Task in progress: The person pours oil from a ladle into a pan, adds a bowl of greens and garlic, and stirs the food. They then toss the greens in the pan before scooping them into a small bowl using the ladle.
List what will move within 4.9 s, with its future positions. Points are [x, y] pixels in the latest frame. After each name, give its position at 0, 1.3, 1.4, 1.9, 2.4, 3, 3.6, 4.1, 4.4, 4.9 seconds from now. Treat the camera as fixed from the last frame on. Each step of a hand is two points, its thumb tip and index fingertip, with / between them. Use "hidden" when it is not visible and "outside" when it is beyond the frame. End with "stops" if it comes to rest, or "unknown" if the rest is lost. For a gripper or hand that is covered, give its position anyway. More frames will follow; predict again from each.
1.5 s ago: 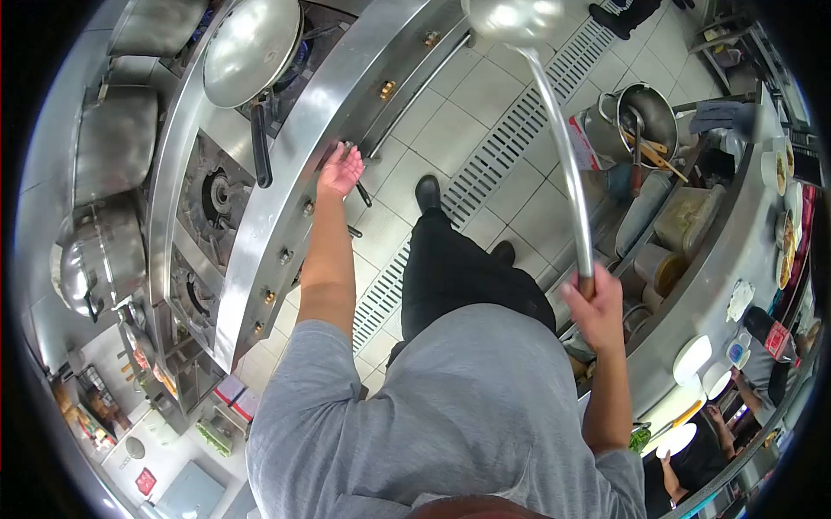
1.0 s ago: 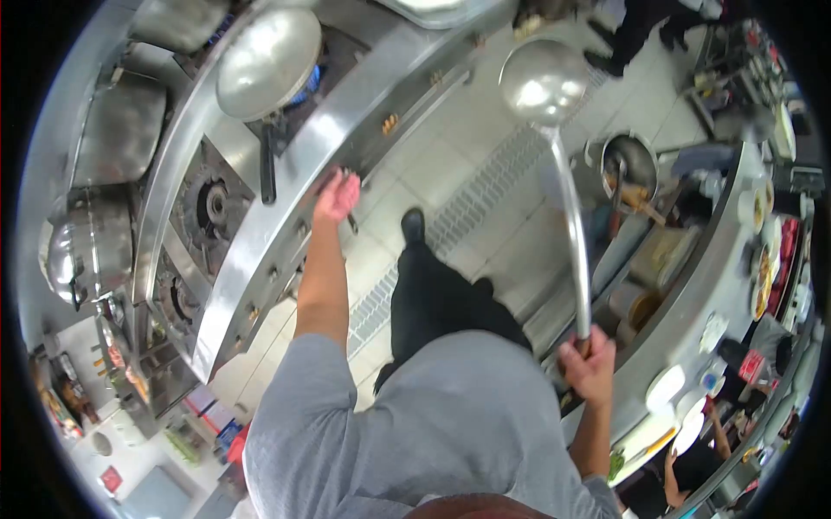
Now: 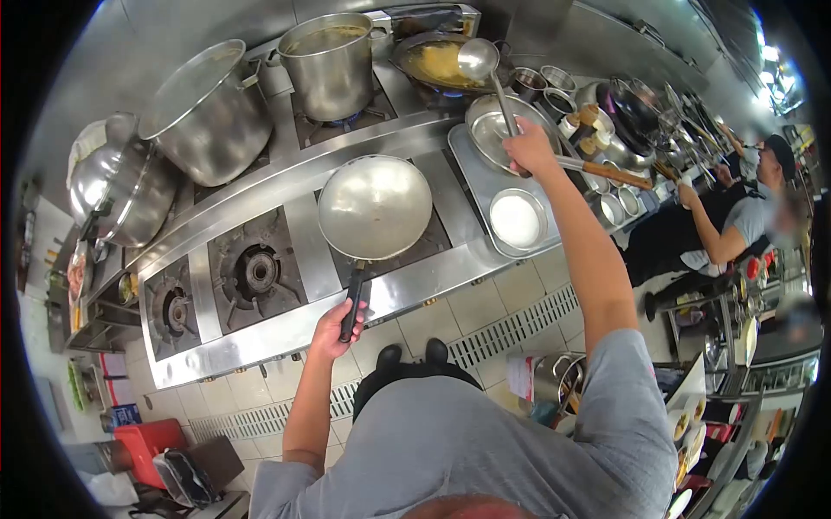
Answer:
long steel ladle with wooden grip: [479, 61] [453, 83] [441, 105] [379, 201] [394, 185] [393, 207] [369, 203] [374, 215] [369, 200] [378, 192]
left hand: [347, 299]/[360, 304] [335, 319]/[343, 316] [312, 322]/[320, 318] [233, 338]/[243, 331] [193, 323]/[203, 312] [178, 311]/[188, 302] [189, 309]/[201, 300] [190, 311]/[202, 301] [211, 309]/[226, 301] [297, 354]/[316, 347]
right hand: [512, 143]/[507, 133] [487, 168]/[493, 148] [464, 206]/[475, 182] [365, 339]/[378, 305] [354, 332]/[366, 291] [312, 329]/[342, 299] [302, 330]/[321, 298] [322, 348]/[340, 310] [333, 325]/[355, 301] [342, 328]/[345, 335]

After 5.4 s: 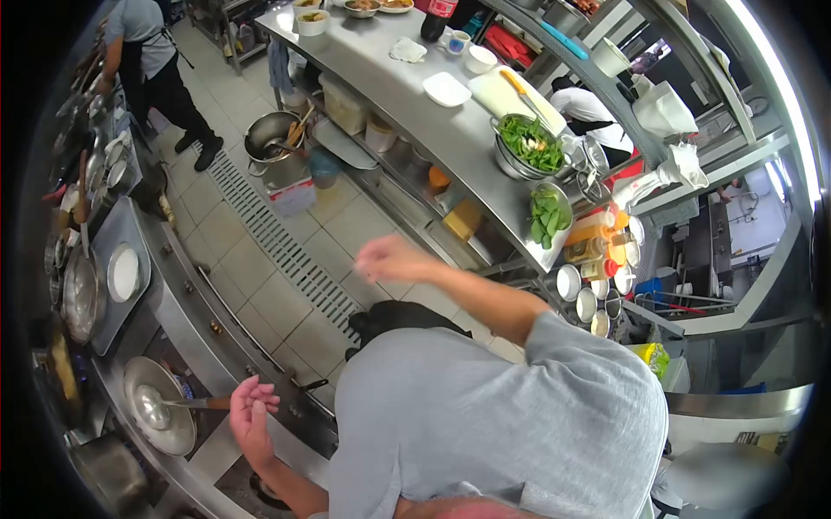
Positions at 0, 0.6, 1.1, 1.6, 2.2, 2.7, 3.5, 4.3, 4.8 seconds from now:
long steel ladle with wooden grip: [154, 407] [154, 407] [154, 407] [154, 407] [154, 407] [154, 407] [155, 410] [156, 420] [116, 397]
steel colander bowl with two loop handles: [527, 148] [527, 145] [529, 147] [538, 127] [331, 216] [264, 442] [320, 509] [266, 517] [169, 482]
pile of leafy greens with garlic: [531, 143] [529, 143] [528, 146] [536, 128] [328, 217] [266, 440] [325, 506] [269, 514] [169, 482]
left hand: [256, 399]/[253, 378] [365, 267]/[361, 255] [420, 210]/[416, 199] [430, 190]/[426, 183] [337, 293]/[347, 297] [342, 492]/[350, 484] [401, 508]/[405, 495] outside [201, 505]/[212, 502]
right hand: [358, 264]/[360, 266] [549, 165]/[558, 177] [563, 159]/[565, 168] [572, 147]/[569, 147] [376, 167]/[366, 171] [200, 366]/[213, 365] [205, 385]/[221, 399] [197, 395]/[198, 393] [177, 335]/[169, 333]

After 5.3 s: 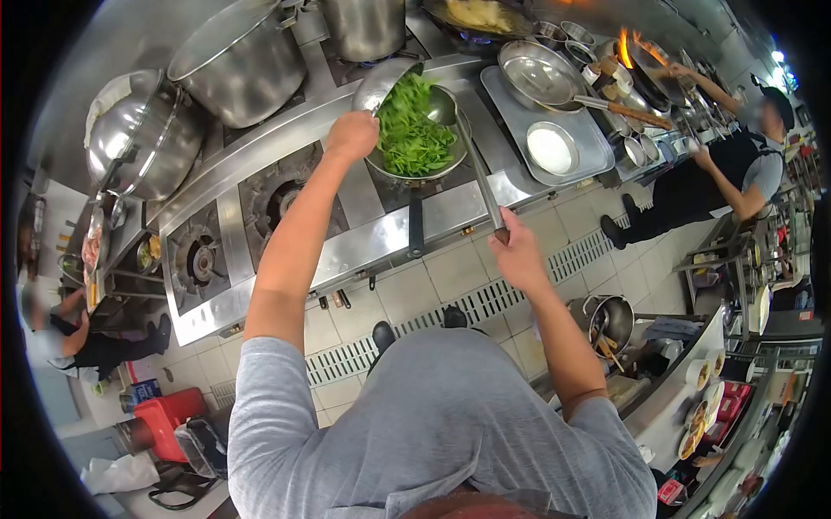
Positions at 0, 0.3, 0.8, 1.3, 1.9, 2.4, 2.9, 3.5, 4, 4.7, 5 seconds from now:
long steel ladle with wooden grip: [444, 106] [445, 108] [415, 62] [412, 76] [386, 88] [396, 85] [399, 99] [398, 152] [407, 65] [383, 92] [374, 87]
steel colander bowl with two loop handles: [387, 88] [387, 87] [398, 89] [399, 87] [398, 80] [402, 77] [388, 75] [360, 69] [366, 79] [383, 64] [393, 64]
left hand: [376, 119]/[366, 127] [371, 110]/[358, 118] [371, 100]/[360, 118] [365, 96]/[354, 109] [363, 88]/[348, 102] [365, 80]/[351, 97] [357, 79]/[339, 97] [326, 78]/[313, 93] [322, 92]/[314, 107] [343, 97]/[337, 109] [352, 95]/[345, 106]
right hand: [492, 240]/[502, 211] [503, 249]/[511, 213] [495, 226]/[497, 184] [512, 236]/[509, 197] [524, 232]/[510, 196] [527, 233]/[519, 194] [538, 223]/[522, 188] [515, 275]/[505, 236] [533, 256]/[535, 208] [535, 247]/[528, 197] [545, 232]/[532, 184]

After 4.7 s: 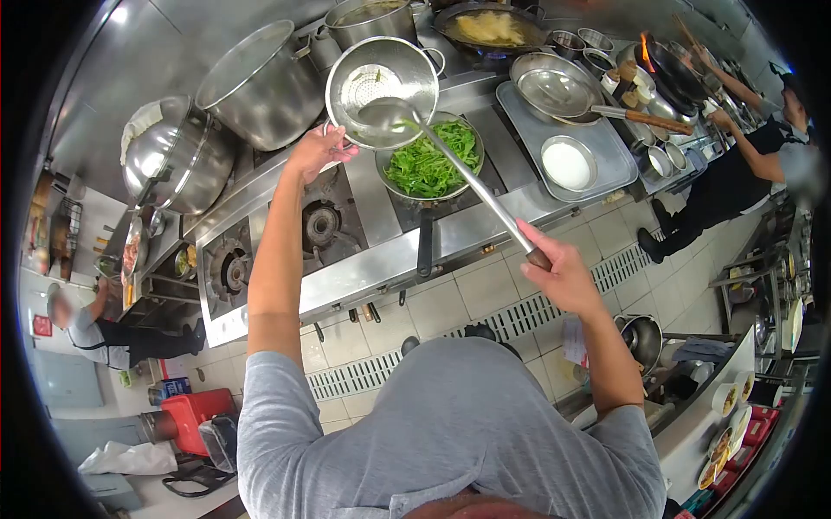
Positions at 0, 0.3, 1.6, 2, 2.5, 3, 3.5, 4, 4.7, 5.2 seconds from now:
long steel ladle with wooden grip: [390, 117] [384, 113] [408, 127] [417, 127] [425, 135] [430, 101] [560, 289] [622, 448] [571, 264] [479, 126]
steel colander bowl with two loop handles: [382, 92] [391, 91] [387, 96] [393, 95] [385, 92] [360, 93] [535, 160] outside hidden hidden
left hand: [346, 126]/[343, 138] [354, 124]/[349, 134] [359, 112]/[350, 129] [365, 109]/[352, 123] [353, 106]/[341, 121] [322, 108]/[317, 124] [439, 121]/[436, 132] outside [495, 438]/[496, 435] [414, 154]/[411, 153]
right hand: [529, 269]/[520, 217] [539, 253]/[522, 204] [562, 243]/[542, 205] [568, 245]/[547, 209] [572, 257]/[555, 222] [518, 289]/[523, 245] [480, 410]/[497, 376] [501, 497]/[519, 478] [532, 445]/[542, 410] [520, 317]/[522, 278]

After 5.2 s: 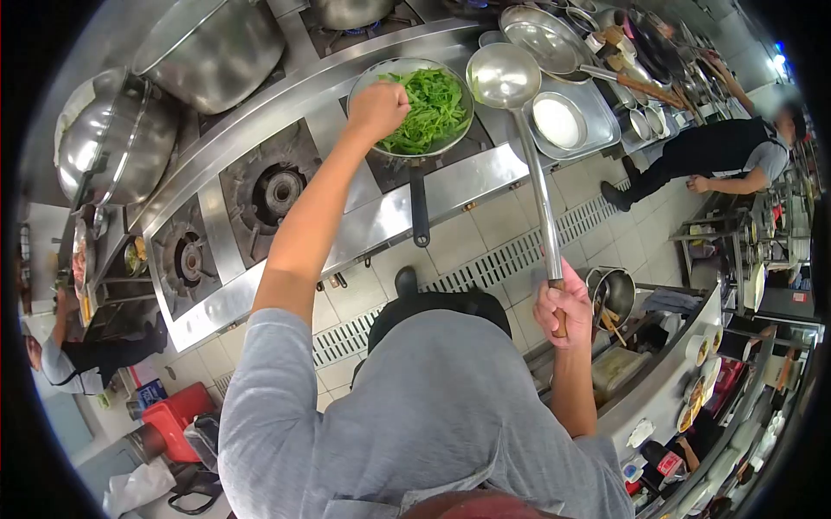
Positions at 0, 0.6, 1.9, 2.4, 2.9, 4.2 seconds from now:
long steel ladle with wooden grip: [504, 79] [512, 57] [464, 54] [468, 39] [465, 35] outside
left hand: [405, 106]/[400, 104] [411, 98]/[406, 98] [411, 167]/[407, 160] [423, 92]/[429, 71] [419, 104]/[425, 77] [167, 427]/[192, 340]
right hand: [553, 292]/[547, 249] [592, 237]/[578, 199] [589, 212]/[572, 172] [592, 225]/[578, 180] [585, 217]/[573, 173] outside

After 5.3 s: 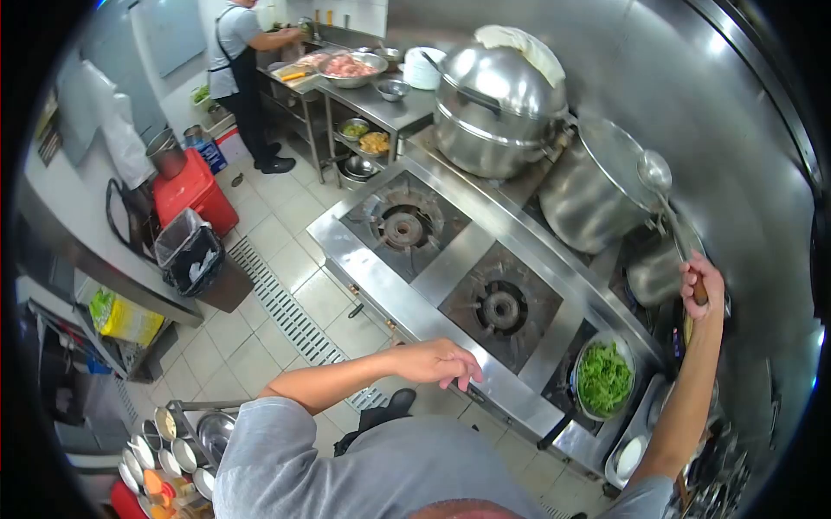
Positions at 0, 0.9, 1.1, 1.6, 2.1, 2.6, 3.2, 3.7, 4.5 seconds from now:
long steel ladle with wooden grip: [654, 173] [647, 411] [645, 422] [629, 393] [624, 386] [616, 411] [637, 375] [622, 414] [640, 394]
left hand: [462, 371]/[477, 380] [545, 436]/[537, 434] [556, 438]/[546, 439] [564, 435]/[558, 436] stops
right hand: [694, 257]/[689, 247] [636, 494]/[643, 472] [626, 502]/[635, 479] [597, 482]/[613, 460] [601, 482]/[617, 457] [585, 514]/[602, 488] [613, 466]/[626, 442] outside/[614, 497] [615, 503]/[627, 478]

